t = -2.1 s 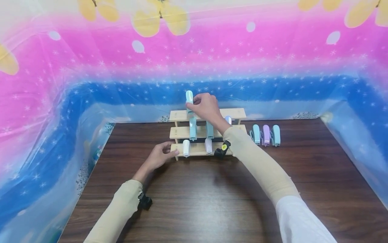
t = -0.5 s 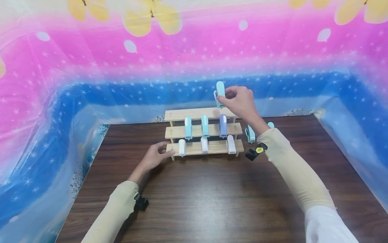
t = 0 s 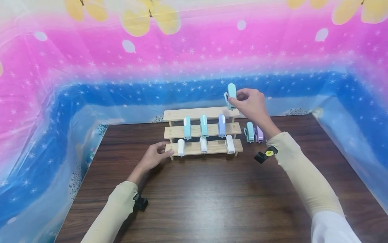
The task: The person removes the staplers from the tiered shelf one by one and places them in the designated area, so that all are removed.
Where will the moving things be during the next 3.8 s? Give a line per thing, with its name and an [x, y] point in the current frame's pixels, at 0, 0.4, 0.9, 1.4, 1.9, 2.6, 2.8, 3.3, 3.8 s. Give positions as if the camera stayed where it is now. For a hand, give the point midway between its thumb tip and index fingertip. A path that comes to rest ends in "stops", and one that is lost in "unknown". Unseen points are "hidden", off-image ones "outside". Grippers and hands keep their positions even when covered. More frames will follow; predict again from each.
light blue stapler: [232, 95] [242, 98] [253, 106] [265, 110] [279, 114] [283, 125] [282, 128] stops
right hand: [226, 99] [236, 102] [245, 107] [257, 111] [272, 114] [276, 124] [275, 126] [274, 130] [274, 130]

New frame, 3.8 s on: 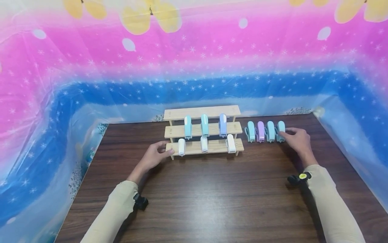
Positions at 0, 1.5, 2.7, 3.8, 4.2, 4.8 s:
right hand: [275, 130] [251, 116] [222, 122] [217, 126] stops

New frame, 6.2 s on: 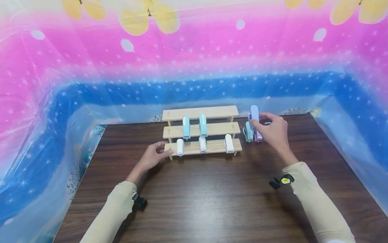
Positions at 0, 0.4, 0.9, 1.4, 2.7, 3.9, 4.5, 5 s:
lavender stapler: [255, 116] [265, 115] [274, 113] [286, 114] [290, 126] [288, 129] stops
right hand: [248, 117] [257, 116] [267, 114] [278, 115] [285, 126] [283, 129] [285, 119] [271, 113]

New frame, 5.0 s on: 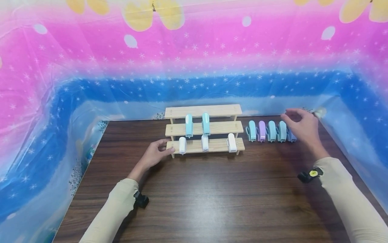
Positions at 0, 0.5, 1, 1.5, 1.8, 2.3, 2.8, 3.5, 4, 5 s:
right hand: [276, 113] [258, 115] [242, 117] [227, 119] [219, 119] [208, 120] [202, 123] [202, 124] [201, 124] [205, 127]

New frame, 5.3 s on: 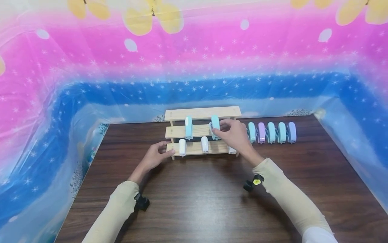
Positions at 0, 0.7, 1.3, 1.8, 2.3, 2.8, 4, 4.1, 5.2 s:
teal stapler: [215, 126] [230, 124] [247, 122] [264, 120] [280, 118] [293, 117] [305, 124] [304, 125] [301, 129]
right hand: [210, 128] [223, 125] [241, 124] [257, 121] [272, 118] [285, 118] [296, 125] [296, 125] [295, 129]

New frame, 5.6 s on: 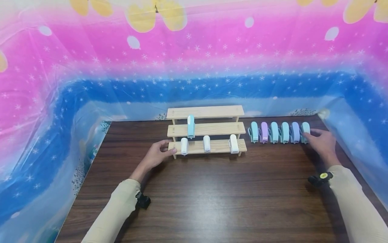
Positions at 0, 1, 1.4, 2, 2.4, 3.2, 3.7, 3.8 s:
right hand: [299, 130] [294, 114] [279, 112] [253, 113] [238, 114] [206, 120] [192, 122] [191, 122]

